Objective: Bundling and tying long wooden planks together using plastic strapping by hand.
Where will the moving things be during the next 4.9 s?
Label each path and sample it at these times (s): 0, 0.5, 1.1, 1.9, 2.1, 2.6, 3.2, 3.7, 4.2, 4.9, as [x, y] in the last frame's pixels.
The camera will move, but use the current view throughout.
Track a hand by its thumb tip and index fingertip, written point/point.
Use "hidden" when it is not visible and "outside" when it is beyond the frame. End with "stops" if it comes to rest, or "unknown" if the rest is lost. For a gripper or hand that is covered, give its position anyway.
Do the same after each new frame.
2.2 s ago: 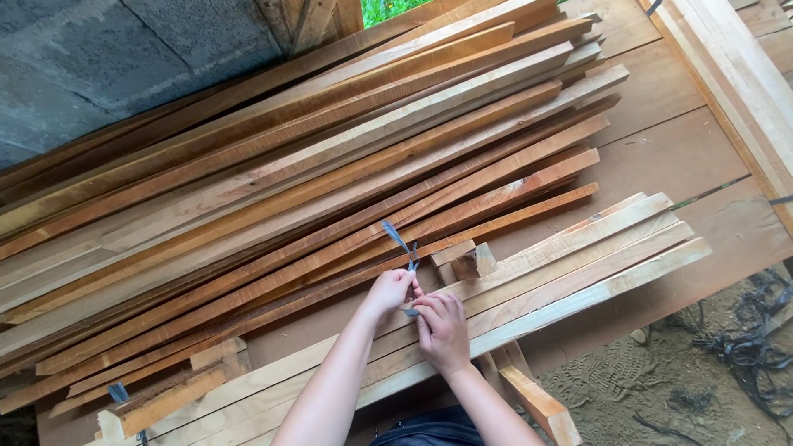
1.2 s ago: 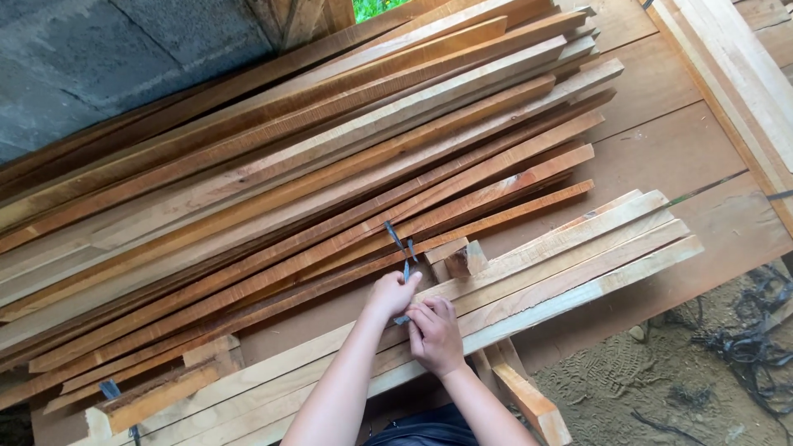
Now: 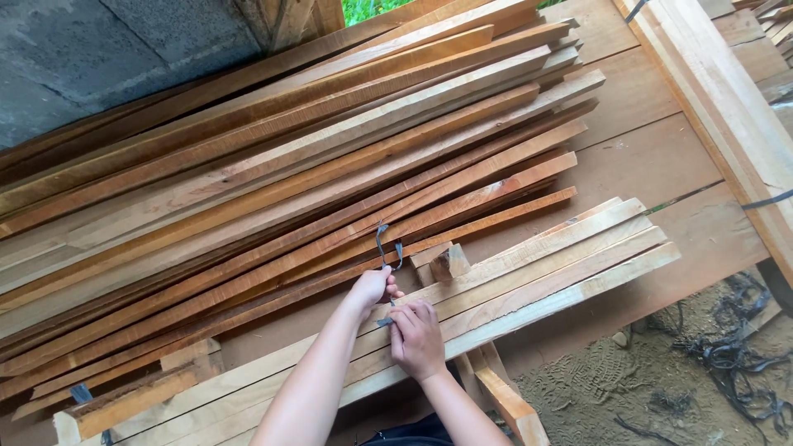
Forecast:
black plastic strap: [390, 292] [392, 301] [392, 302] [394, 309] [391, 309] [393, 299] [392, 296] [391, 296] [384, 278] [389, 277]
left hand: [388, 268]/[393, 283] [386, 271]/[392, 287] [379, 290]/[375, 276] [396, 378]/[380, 305] [394, 380]/[377, 303] [400, 281]/[396, 289] [391, 265]/[394, 270] [384, 260]/[389, 270] [374, 266]/[383, 275] [377, 276]/[391, 273]
right hand: [392, 324]/[390, 318] [395, 330]/[391, 322] [393, 326]/[390, 318] [397, 330]/[393, 318] [393, 329]/[389, 318] [392, 326]/[389, 315] [395, 318]/[391, 313] [397, 319]/[389, 314] [387, 281]/[394, 283] [390, 279]/[386, 276]

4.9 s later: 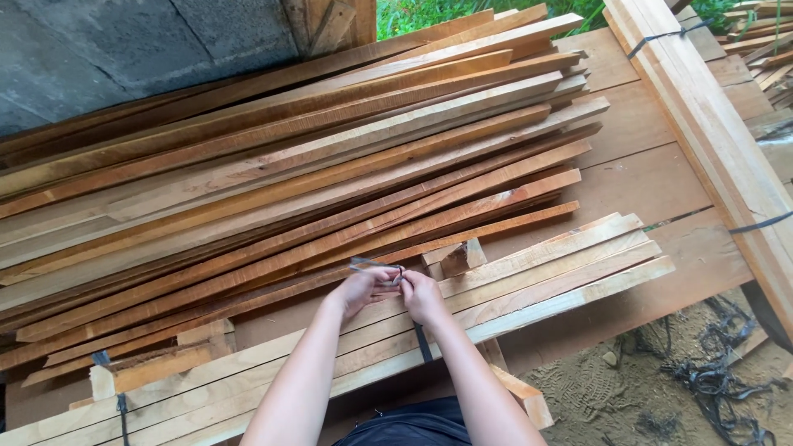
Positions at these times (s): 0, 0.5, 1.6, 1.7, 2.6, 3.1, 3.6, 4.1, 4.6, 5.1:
black plastic strap: [400, 278] [400, 275] [405, 275] [405, 275] [401, 292] [401, 286] [401, 283] [404, 284] [405, 294] [401, 292]
left hand: [389, 276]/[402, 274] [397, 287]/[406, 281] [400, 283]/[403, 284] [401, 284]/[404, 284] [401, 289]/[404, 288] [402, 289]/[406, 289] [402, 287]/[405, 285] [409, 276]/[407, 280] [400, 268]/[394, 272] [398, 261]/[392, 265]
right hand: [402, 279]/[398, 277] [402, 276]/[397, 283] [403, 287]/[403, 280] [405, 288]/[404, 279] [410, 292]/[409, 298] [411, 289]/[416, 288] [411, 286]/[417, 289] [411, 285]/[418, 292] [404, 312]/[412, 319] [403, 312]/[409, 317]

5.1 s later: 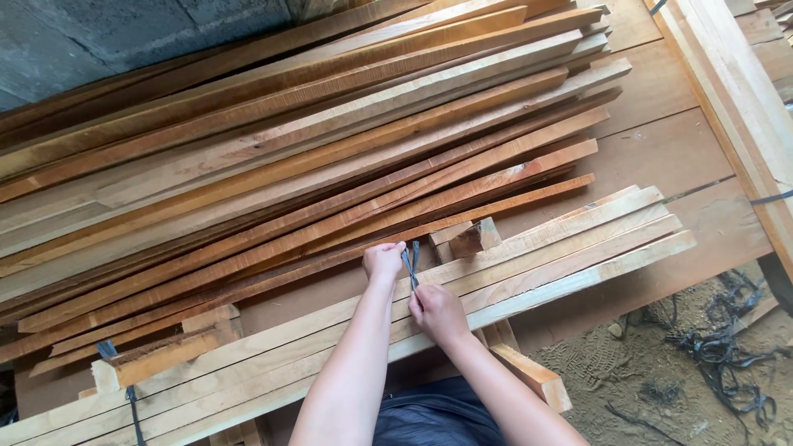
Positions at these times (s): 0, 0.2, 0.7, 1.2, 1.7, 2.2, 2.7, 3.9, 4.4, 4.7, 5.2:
black plastic strap: [413, 278] [412, 280] [412, 287] [414, 278] [420, 277] [415, 308] stops
left hand: [404, 243]/[398, 248] [404, 242]/[399, 248] [404, 245]/[402, 246] [410, 262]/[410, 265] [424, 276]/[422, 277] [411, 288]/[402, 278] [362, 372]/[348, 324] [364, 377]/[347, 318] [366, 373]/[350, 317] [361, 367]/[339, 316] [342, 390]/[337, 384]
right hand: [412, 296]/[419, 301] [412, 296]/[421, 302] [417, 255]/[432, 241] [415, 248]/[414, 252] [407, 244]/[409, 257] [406, 242]/[414, 225] [405, 361]/[410, 305] [401, 359]/[408, 297] [336, 295]/[369, 288] [333, 294]/[365, 281] [357, 356]/[376, 303]

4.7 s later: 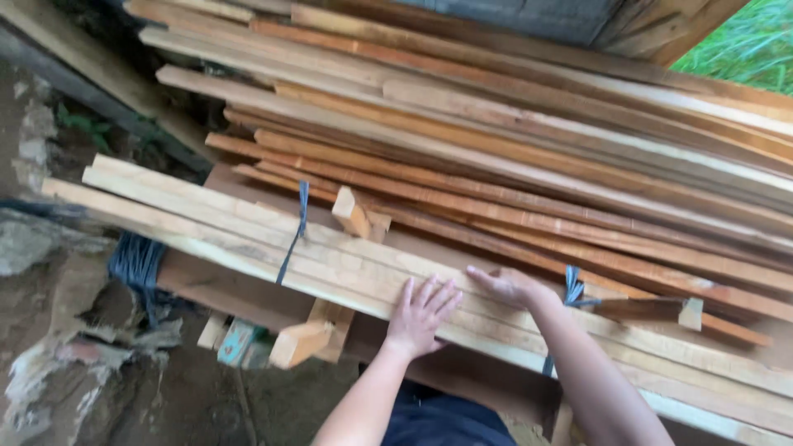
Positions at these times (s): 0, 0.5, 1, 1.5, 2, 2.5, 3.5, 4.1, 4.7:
bundle of long wooden planks: [406, 297] [406, 309] [397, 341] [417, 355] [446, 364] [487, 370] [474, 373] [422, 357] [410, 367]
left hand: [443, 344]/[456, 290] [410, 353]/[406, 345] [403, 339]/[409, 335] [484, 364]/[493, 363] [566, 337]/[541, 331] [633, 369]/[588, 350] [615, 369]/[605, 353] [440, 394]/[449, 326] [438, 385]/[440, 333]
right hand: [466, 269]/[484, 279] [460, 330]/[491, 300] [457, 387]/[489, 343] [467, 372]/[490, 344] [554, 413]/[543, 402] [608, 385]/[572, 367] [576, 395]/[535, 385] [445, 401]/[463, 330] [439, 380]/[458, 346]

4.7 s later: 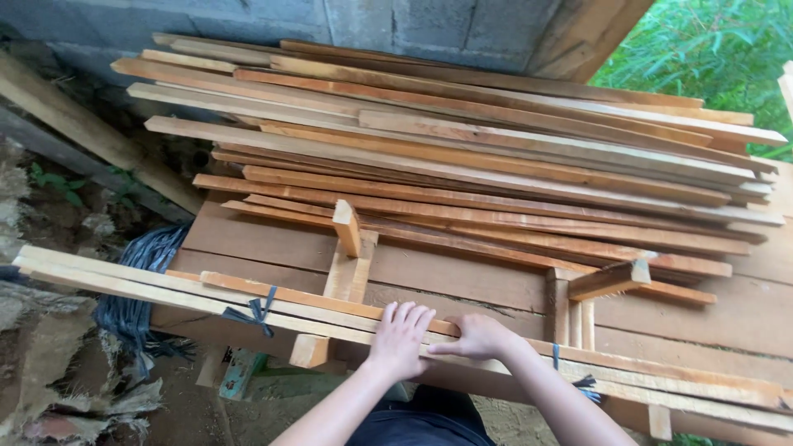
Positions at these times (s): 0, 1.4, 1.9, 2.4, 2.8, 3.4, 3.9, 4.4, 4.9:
bundle of long wooden planks: [403, 341] [361, 339] [381, 342] [383, 352] [394, 344] [398, 328] [397, 330] [399, 322] [389, 314]
left hand: [430, 361]/[428, 312] [225, 339]/[260, 323] [253, 346]/[272, 341] [411, 354]/[418, 363] [424, 340]/[435, 345] [434, 337]/[430, 356] [419, 356]/[424, 351] [438, 370]/[432, 377] [540, 334]/[526, 302]
right hand: [431, 354]/[446, 327] [252, 293]/[267, 313] [299, 295]/[309, 292] [433, 309]/[440, 316] [439, 320]/[457, 339] [446, 309]/[459, 325] [438, 323]/[463, 313] [469, 309]/[469, 301] [532, 375]/[514, 378]

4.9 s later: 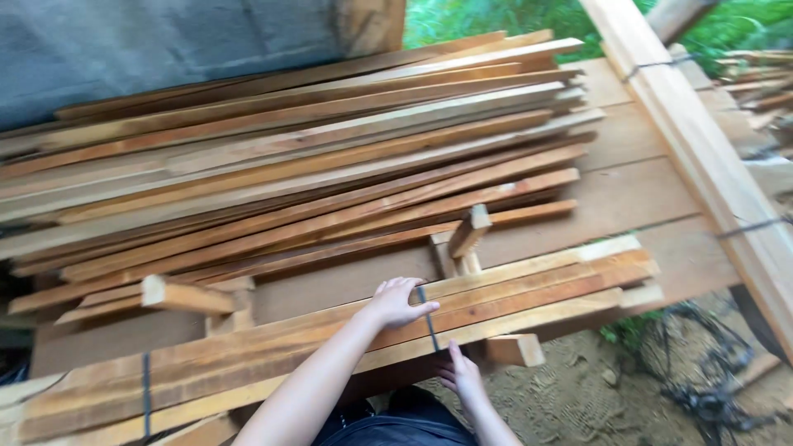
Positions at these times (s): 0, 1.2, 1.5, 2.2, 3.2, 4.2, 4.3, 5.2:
bundle of long wooden planks: [297, 349] [299, 350] [296, 351] [305, 353] [268, 370] [260, 379] [265, 384] [313, 355]
left hand: [437, 309]/[421, 281] [432, 319]/[421, 282] [380, 384]/[359, 327] [382, 374]/[366, 331] outside outside/[166, 424] outside/[180, 426] [328, 388]/[338, 388]
right hand: [456, 343]/[446, 351] [454, 324]/[438, 332] [406, 360]/[409, 363] [331, 309]/[359, 309] [146, 374]/[171, 345] [131, 386]/[179, 367] [129, 386]/[167, 359] [335, 307]/[370, 301]

